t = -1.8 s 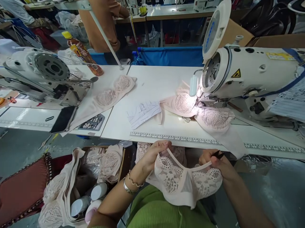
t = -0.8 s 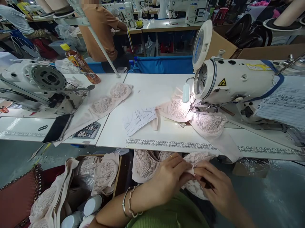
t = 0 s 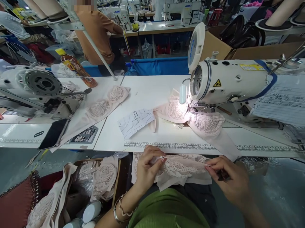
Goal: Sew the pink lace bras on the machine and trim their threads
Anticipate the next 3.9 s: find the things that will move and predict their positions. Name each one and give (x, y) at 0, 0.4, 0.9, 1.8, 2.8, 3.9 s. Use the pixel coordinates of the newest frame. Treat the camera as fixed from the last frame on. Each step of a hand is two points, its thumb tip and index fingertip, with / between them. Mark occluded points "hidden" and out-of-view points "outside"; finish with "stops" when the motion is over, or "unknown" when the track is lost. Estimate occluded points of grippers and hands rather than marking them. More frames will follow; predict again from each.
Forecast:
pink lace bra: (180, 168) (182, 168) (192, 185) (196, 171) (197, 176) (194, 180)
black thread snips: (222, 174) (222, 169) (204, 180) (219, 169) (224, 163) (203, 168)
left hand: (165, 157)/(165, 158) (166, 156)/(166, 157) (193, 179)/(190, 182) (191, 170)/(186, 177) (202, 166)/(197, 169) (199, 169)/(195, 173)
right hand: (209, 165)/(212, 173) (208, 162)/(207, 168) (193, 174)/(196, 180) (204, 163)/(212, 172) (212, 158)/(206, 167) (197, 163)/(199, 167)

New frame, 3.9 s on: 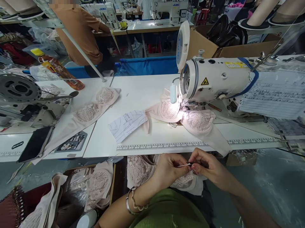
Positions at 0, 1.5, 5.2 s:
pink lace bra: (188, 179) (179, 169) (157, 152)
black thread snips: (196, 166) (232, 156) (191, 120)
left hand: (192, 168)/(189, 172) (164, 166)/(159, 164) (174, 112)/(177, 117)
right hand: (190, 162)/(193, 166) (218, 155)/(217, 159) (194, 116)/(183, 114)

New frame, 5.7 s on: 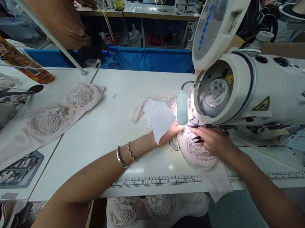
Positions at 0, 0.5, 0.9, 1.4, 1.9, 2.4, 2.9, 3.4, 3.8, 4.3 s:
pink lace bra with paper tag: (191, 139) (192, 140) (191, 143) (183, 144) (182, 148) (177, 143) (177, 142) (173, 137) (170, 132) (167, 127)
black thread snips: (198, 139) (197, 134) (198, 140) (196, 140) (200, 143) (199, 144) (200, 145) (199, 146) (200, 148) (200, 145)
right hand: (205, 134)/(190, 130) (201, 136)/(194, 133) (206, 137)/(188, 131) (204, 134)/(188, 128) (203, 134)/(191, 136) (206, 137)/(187, 133) stops

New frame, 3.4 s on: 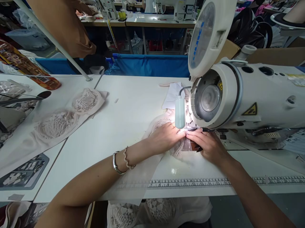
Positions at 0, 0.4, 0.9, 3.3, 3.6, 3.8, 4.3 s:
pink lace bra with paper tag: (173, 141) (170, 135) (167, 130) (159, 118) (158, 120) (168, 147) outside
black thread snips: (198, 149) (200, 151) (200, 148) hidden (205, 134) (188, 147) outside
left hand: (176, 133)/(177, 138) (176, 134)/(177, 138) (183, 143)/(185, 144) (183, 135)/(178, 128) (157, 118)/(159, 113) (154, 145)/(157, 146) outside

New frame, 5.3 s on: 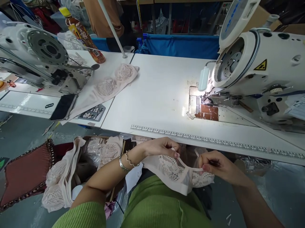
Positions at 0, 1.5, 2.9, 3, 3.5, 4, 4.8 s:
pink lace bra with paper tag: (179, 172) (215, 180) (193, 156) (192, 156) (200, 168) (204, 167) (207, 165)
black thread snips: (213, 163) (232, 176) (237, 161) (238, 162) (233, 171) (236, 173) (238, 167)
left hand: (181, 159)/(167, 154) (208, 179)/(207, 165) (179, 144)/(175, 146) (181, 144)/(176, 146) (203, 188)/(202, 167) (206, 161)/(197, 166) (202, 160)/(192, 164)
right hand: (201, 165)/(212, 171) (220, 171)/(222, 181) (222, 150)/(220, 151) (224, 150)/(220, 154) (215, 168)/(220, 178) (215, 164)/(213, 165) (220, 155)/(224, 164)

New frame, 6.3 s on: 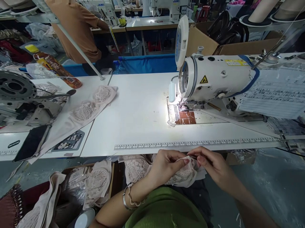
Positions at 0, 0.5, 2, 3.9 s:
pink lace bra with paper tag: (185, 174) (184, 174) (148, 195) (78, 189)
pink lace bra: (88, 110) (88, 110) (88, 110) (168, 132)
black thread snips: (203, 158) (196, 160) hidden hidden
left hand: (191, 159)/(190, 165) (190, 161)/(189, 167) (136, 184)/(130, 197) (133, 115)/(138, 108)
right hand: (198, 155)/(190, 158) (191, 154)/(191, 158) (187, 172)/(194, 181) (164, 150)/(164, 155)

